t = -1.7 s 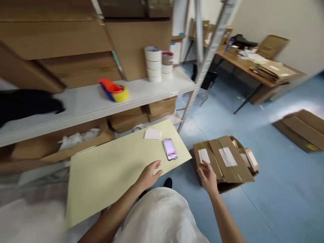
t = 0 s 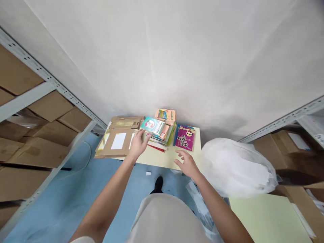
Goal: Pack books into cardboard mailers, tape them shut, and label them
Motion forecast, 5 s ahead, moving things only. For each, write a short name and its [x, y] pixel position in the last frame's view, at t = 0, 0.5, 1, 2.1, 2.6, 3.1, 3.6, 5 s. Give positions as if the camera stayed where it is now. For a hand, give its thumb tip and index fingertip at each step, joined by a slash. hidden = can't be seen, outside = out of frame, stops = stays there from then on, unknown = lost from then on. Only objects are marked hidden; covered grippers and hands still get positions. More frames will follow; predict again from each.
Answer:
small teal and white book: [154, 127] [153, 127] [158, 131] [174, 152] [216, 195] outside outside outside
left hand: [149, 136]/[147, 130] [145, 122]/[147, 124] [147, 130]/[148, 127] [165, 156]/[166, 151] [207, 197]/[207, 186] outside outside outside
right hand: [175, 160]/[175, 151] [154, 133]/[156, 128] [162, 135]/[170, 129] [178, 158]/[180, 152] [244, 200]/[235, 191] outside outside outside

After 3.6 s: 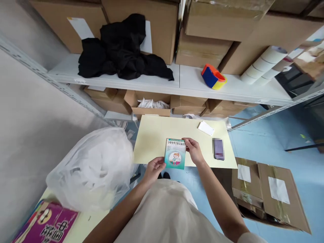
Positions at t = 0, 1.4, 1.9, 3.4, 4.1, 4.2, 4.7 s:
small teal and white book: [175, 154] [181, 139] [185, 139] [185, 142] [171, 137] [164, 132] [147, 122]
left hand: [167, 162]/[167, 159] [175, 150]/[172, 143] [174, 148]/[174, 145] [175, 147]/[173, 143] [165, 142]/[164, 138] [160, 137]/[159, 133] [145, 128]/[145, 125]
right hand: [186, 138]/[182, 140] [187, 132]/[186, 131] [196, 131]/[192, 128] [188, 132]/[187, 131] [178, 139]/[173, 138] [170, 134]/[168, 134] [151, 125]/[151, 125]

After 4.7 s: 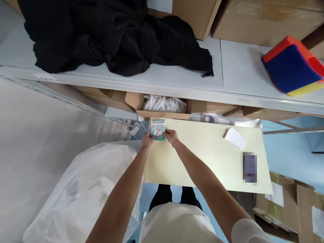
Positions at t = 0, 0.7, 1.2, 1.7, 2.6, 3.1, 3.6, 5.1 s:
orange and blue tape dispenser: [294, 68] [294, 68] [294, 68] [292, 69] [238, 161] [232, 158] [234, 158] [229, 159]
left hand: [155, 136]/[155, 132] [158, 142]/[156, 137] [279, 110]/[265, 100] [294, 72]/[282, 70] [236, 170]/[233, 157] [234, 167]/[229, 159] [229, 170]/[220, 160] [70, 228]/[83, 205]
right hand: [163, 133]/[162, 132] [187, 147]/[187, 147] outside/[318, 105] [312, 71]/[301, 68] [244, 173]/[245, 164] [236, 168]/[237, 160] [245, 168]/[248, 159] [73, 224]/[73, 223]

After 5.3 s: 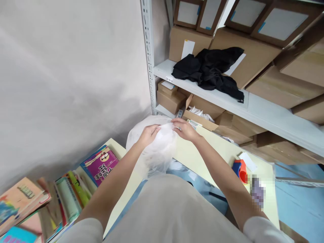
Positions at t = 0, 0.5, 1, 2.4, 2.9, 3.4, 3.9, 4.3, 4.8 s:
small teal and white book: [193, 126] [193, 126] [193, 126] [193, 126] [193, 126] [191, 128] [211, 146] [218, 167] [218, 166]
white foam wrapping sheet: [165, 132] [171, 128] [199, 134] [201, 158] [201, 153] [204, 156] stops
left hand: [159, 127]/[161, 127] [165, 128]/[167, 128] [172, 127]/[174, 123] [192, 166]/[193, 155] [194, 145]/[189, 137] [187, 129]/[187, 130] [204, 148]/[202, 144] [212, 171]/[210, 163] [215, 179]/[215, 168]
right hand: [174, 128]/[171, 129] [186, 125]/[186, 122] [226, 129]/[229, 127] [210, 173]/[213, 163] [205, 150]/[208, 147] [194, 132]/[192, 132] [216, 152]/[213, 152] [222, 173]/[220, 171] [219, 174]/[224, 169]

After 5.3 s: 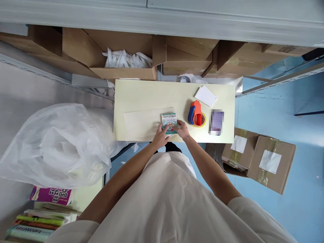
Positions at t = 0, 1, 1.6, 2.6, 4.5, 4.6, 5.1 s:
small teal and white book: [170, 124] [163, 121] [163, 124] [163, 119] [129, 94] stops
white foam wrapping sheet: [151, 124] [153, 120] [152, 120] [159, 116] [128, 95] stops
left hand: [168, 138]/[168, 126] [160, 126]/[158, 122] [160, 128]/[158, 124] [159, 126]/[160, 123] [125, 102]/[123, 99] [125, 103]/[123, 100] [131, 128]/[132, 123]

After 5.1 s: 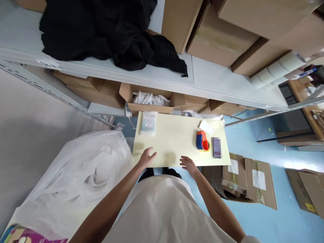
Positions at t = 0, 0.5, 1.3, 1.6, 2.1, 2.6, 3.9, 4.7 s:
folding cardboard mailer with white label and old tape: hidden hidden outside outside outside outside outside [199, 165]
left hand: [156, 153]/[154, 149] [162, 164]/[157, 159] outside outside outside outside outside [182, 170]/[185, 170]
right hand: [181, 160]/[180, 158] [178, 156]/[177, 153] outside outside outside outside [178, 241]/[176, 239] [209, 153]/[210, 150]

